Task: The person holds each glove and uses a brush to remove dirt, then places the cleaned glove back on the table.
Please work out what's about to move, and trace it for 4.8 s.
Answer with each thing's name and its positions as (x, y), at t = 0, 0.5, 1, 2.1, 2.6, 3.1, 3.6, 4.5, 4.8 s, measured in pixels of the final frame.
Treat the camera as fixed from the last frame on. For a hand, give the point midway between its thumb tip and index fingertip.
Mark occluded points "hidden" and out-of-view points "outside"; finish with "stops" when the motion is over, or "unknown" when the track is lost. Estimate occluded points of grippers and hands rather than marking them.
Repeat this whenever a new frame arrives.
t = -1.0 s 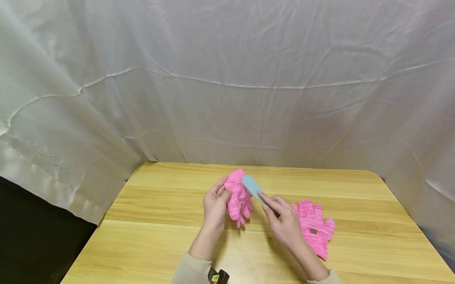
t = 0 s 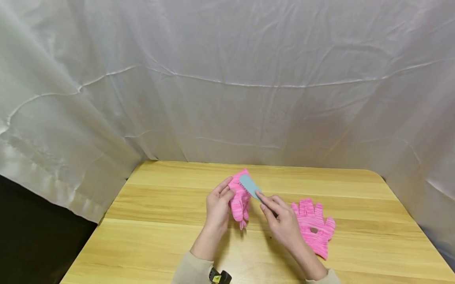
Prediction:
pink knit glove: (240, 198) (235, 194) (232, 191) (235, 192) (239, 196) (242, 198) (239, 196) stops

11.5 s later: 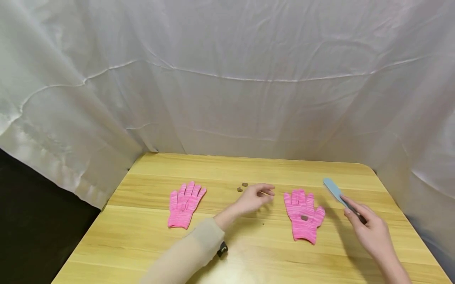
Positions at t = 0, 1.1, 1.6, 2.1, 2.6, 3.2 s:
pink knit glove: (304, 215) (302, 218) (292, 215) (294, 214) (292, 214) (287, 205)
light blue brush with dark handle: (343, 200) (341, 202) (339, 202) (335, 202) (334, 202) (332, 193)
small brown dirt clump: (304, 218) (302, 218) (294, 213) (296, 210) (294, 214) (291, 200)
left hand: (275, 193) (292, 213) (288, 202) (288, 202) (289, 203) (285, 192)
right hand: (344, 201) (343, 204) (341, 204) (337, 204) (336, 204) (332, 195)

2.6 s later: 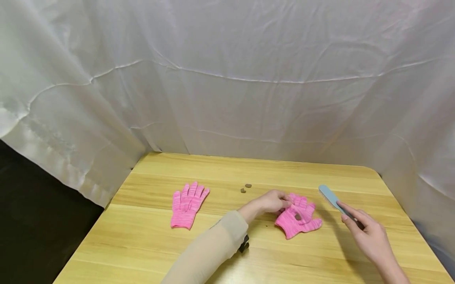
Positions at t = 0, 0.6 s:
pink knit glove: (296, 217) (291, 208)
light blue brush with dark handle: (339, 206) (337, 196)
small brown dirt clump: (298, 217) (296, 202)
left hand: (293, 205) (289, 194)
right hand: (341, 208) (338, 198)

